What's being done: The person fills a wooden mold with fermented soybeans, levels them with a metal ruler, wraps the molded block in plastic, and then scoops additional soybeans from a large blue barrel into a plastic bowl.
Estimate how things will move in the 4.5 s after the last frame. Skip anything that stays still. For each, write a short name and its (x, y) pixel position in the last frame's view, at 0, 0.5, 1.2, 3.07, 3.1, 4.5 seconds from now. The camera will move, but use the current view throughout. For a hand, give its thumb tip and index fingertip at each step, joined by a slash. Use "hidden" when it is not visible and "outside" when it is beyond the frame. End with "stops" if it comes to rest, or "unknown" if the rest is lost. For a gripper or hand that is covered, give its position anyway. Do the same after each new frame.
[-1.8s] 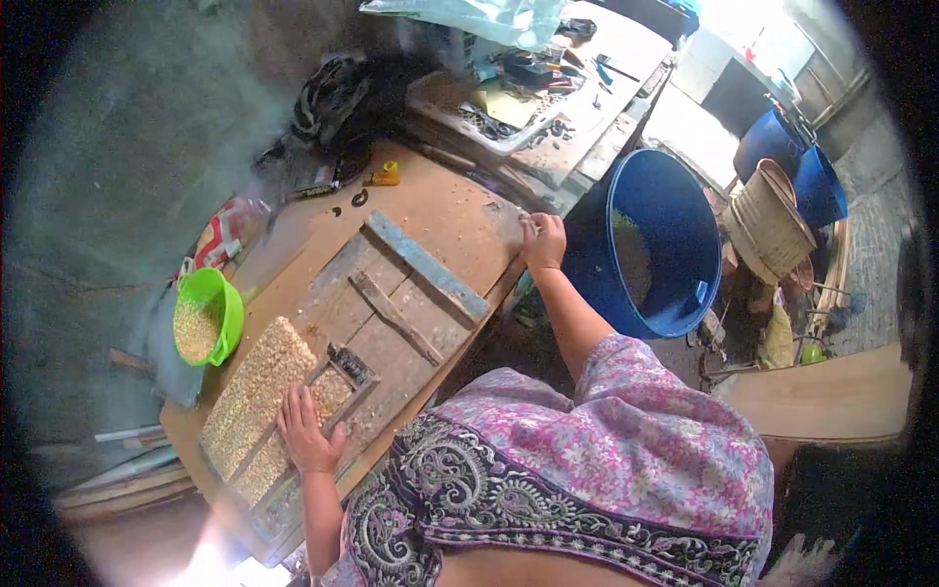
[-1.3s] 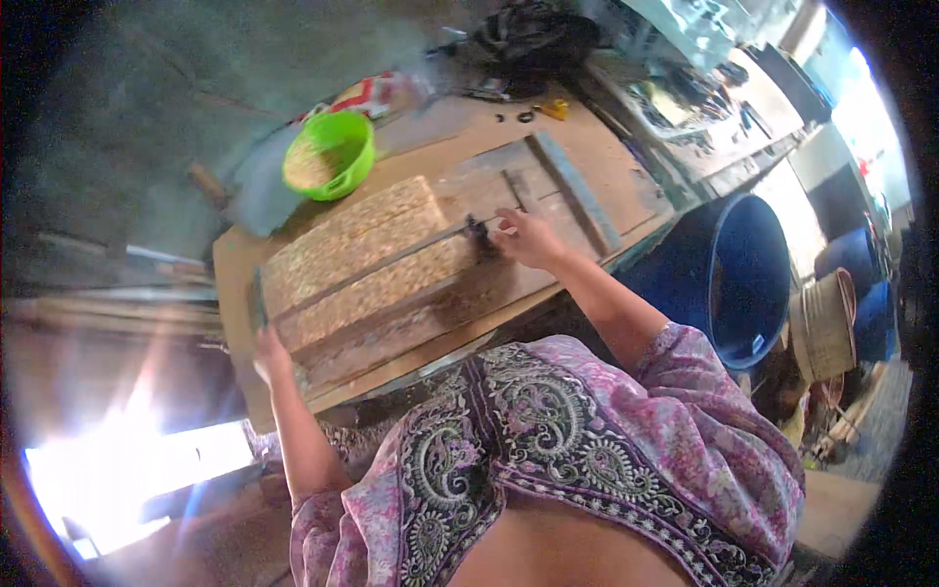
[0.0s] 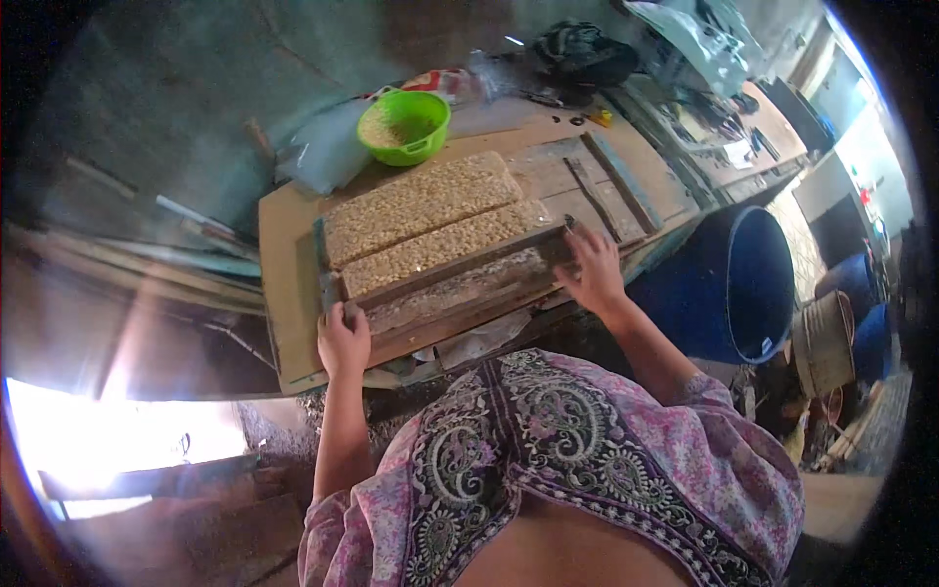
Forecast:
rectangular wooden mold frame: (458, 282) (460, 286) (450, 289) (456, 309) (455, 310) (462, 290)
left hand: (358, 310)/(342, 303) (351, 287)/(348, 293) (339, 284)/(337, 292) (374, 349)/(341, 314) (374, 349)/(341, 315) (367, 355)/(338, 318)
right hand: (560, 267)/(569, 234) (531, 289)/(523, 272) (522, 286)/(515, 269) (591, 277)/(607, 231) (593, 278)/(608, 231) (577, 267)/(586, 229)

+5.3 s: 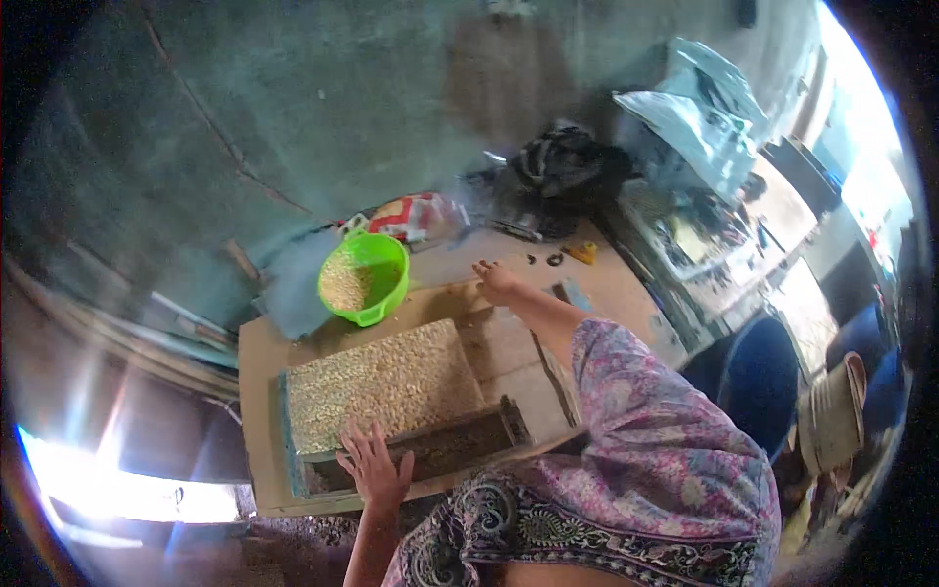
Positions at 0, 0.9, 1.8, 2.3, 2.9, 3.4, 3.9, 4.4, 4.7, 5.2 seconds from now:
clear plastic sheet: (484, 252) (442, 203) (449, 268) (471, 371) (371, 461) (385, 474) (412, 455) (403, 453) stops
left hand: (410, 455)/(371, 425) (410, 455)/(370, 423) (405, 319)/(394, 277) (380, 373)/(389, 365) (239, 361)/(241, 359) (283, 448)/(281, 449) (315, 466)/(316, 464) (307, 481)/(319, 465) (309, 500)/(309, 468) (324, 502)/(316, 463)
right hand: (475, 289)/(471, 265) (488, 180)/(490, 181) (554, 250)/(557, 250) (581, 391)/(587, 353) (449, 424)/(430, 401) (480, 482)/(464, 468) (474, 495)/(462, 476) (541, 437)/(522, 406) (555, 431)/(532, 407) (554, 428)/(527, 414)

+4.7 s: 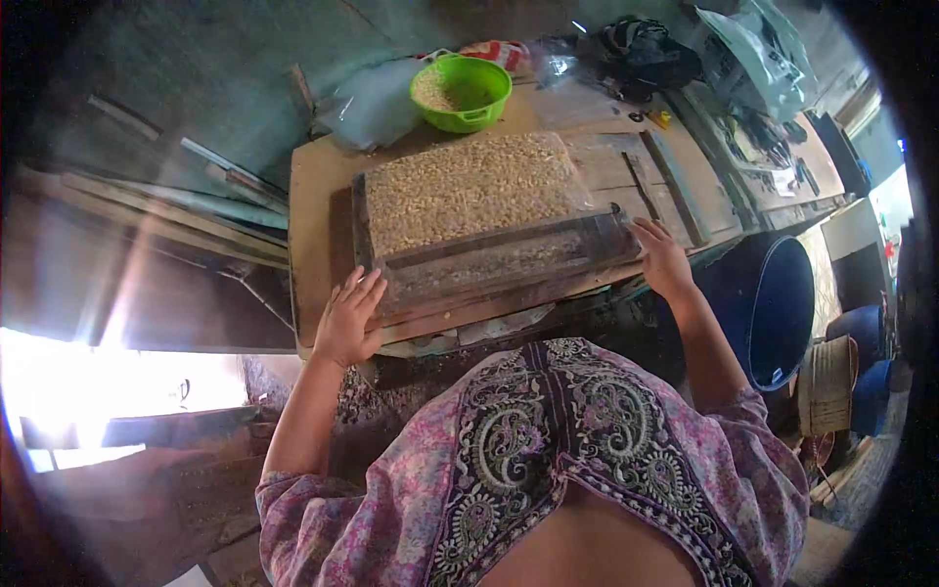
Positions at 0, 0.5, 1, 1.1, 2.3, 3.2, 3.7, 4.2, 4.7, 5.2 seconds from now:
flat wooden stick: (641, 188) (641, 188) (641, 188) (641, 188) (641, 188) (641, 188) (641, 188) (642, 198) (610, 221) (603, 204)
left hand: (377, 324)/(383, 282) (394, 328)/(391, 276) (401, 334)/(395, 285) (398, 324)/(394, 278) (390, 329)/(388, 283) (418, 318)/(403, 292) (503, 289)/(494, 272) (539, 286)/(552, 239) (468, 291)/(459, 236) unknown
right hand: (650, 254)/(631, 225) (649, 251)/(623, 234) (650, 258)/(625, 233) (647, 257)/(623, 232) (636, 247)/(610, 231) (611, 249)/(611, 245) (575, 244)/(558, 230) (651, 220)/(654, 209) (611, 258)/(610, 236) (592, 258)/(588, 246)

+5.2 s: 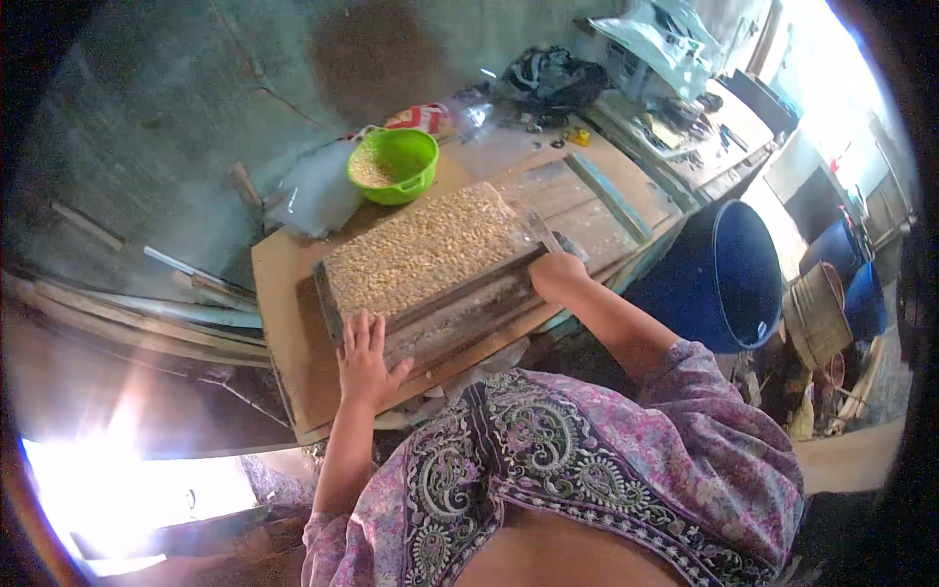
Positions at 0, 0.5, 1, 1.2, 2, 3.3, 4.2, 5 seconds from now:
green plastic colander bowl: (393, 164) (393, 164) (395, 147) (464, 77) (650, 538) (707, 346) (604, 318) (625, 297)
right hand: (549, 286)/(543, 277) (446, 177)/(453, 173) (429, 139)/(430, 140) (511, 111)/(508, 107) (649, 546)/(647, 545) (696, 375)/(717, 346) (594, 339)/(619, 324) (616, 314)/(625, 312)

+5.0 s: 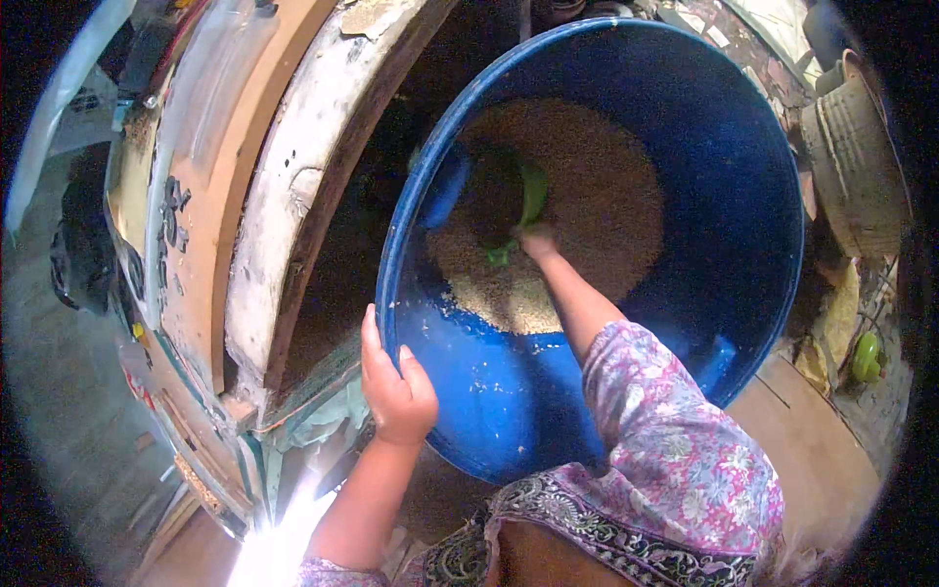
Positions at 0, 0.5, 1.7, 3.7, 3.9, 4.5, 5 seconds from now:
green plastic colander bowl: (506, 201) (514, 232) (650, 426) outside outside outside outside
right hand: (504, 234)/(525, 209) (569, 255)/(555, 245) (783, 402)/(733, 365) outside outside outside/(254, 569) outside/(237, 570)

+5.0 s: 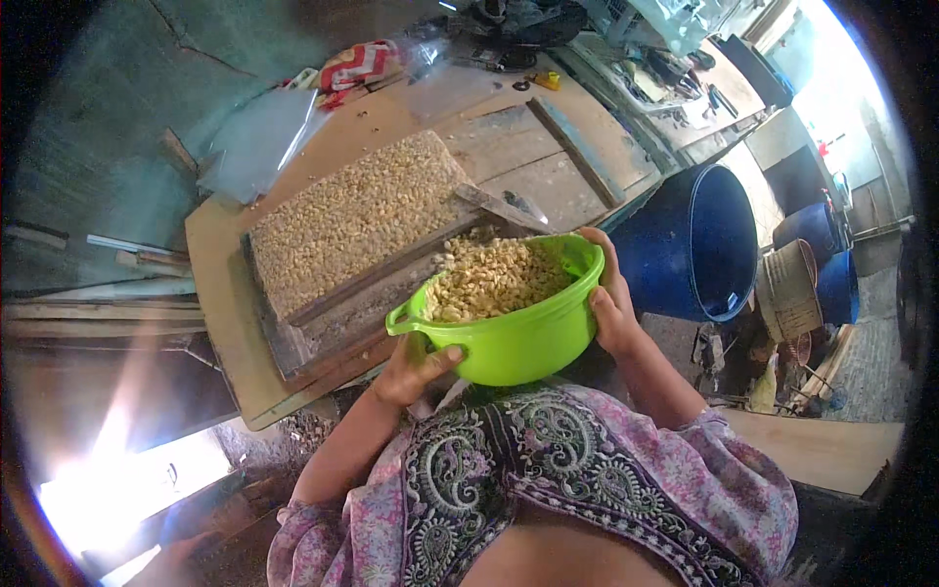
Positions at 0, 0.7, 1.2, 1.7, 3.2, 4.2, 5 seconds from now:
green plastic colander bowl: (506, 307) (444, 335) (387, 366) (354, 383) (465, 313) (490, 302) (289, 278)
left hand: (464, 356)/(464, 307) (398, 380)/(405, 336) (345, 414)/(350, 357) (313, 427)/(323, 372) (425, 368)/(426, 331) (370, 305)/(408, 293) (275, 332)/(221, 297)
right hand: (593, 290)/(588, 230) (526, 307)/(525, 248) (463, 341)/(466, 275) (418, 359)/(431, 286) (560, 301)/(555, 242) (612, 320)/(586, 222) (310, 291)/(307, 287)

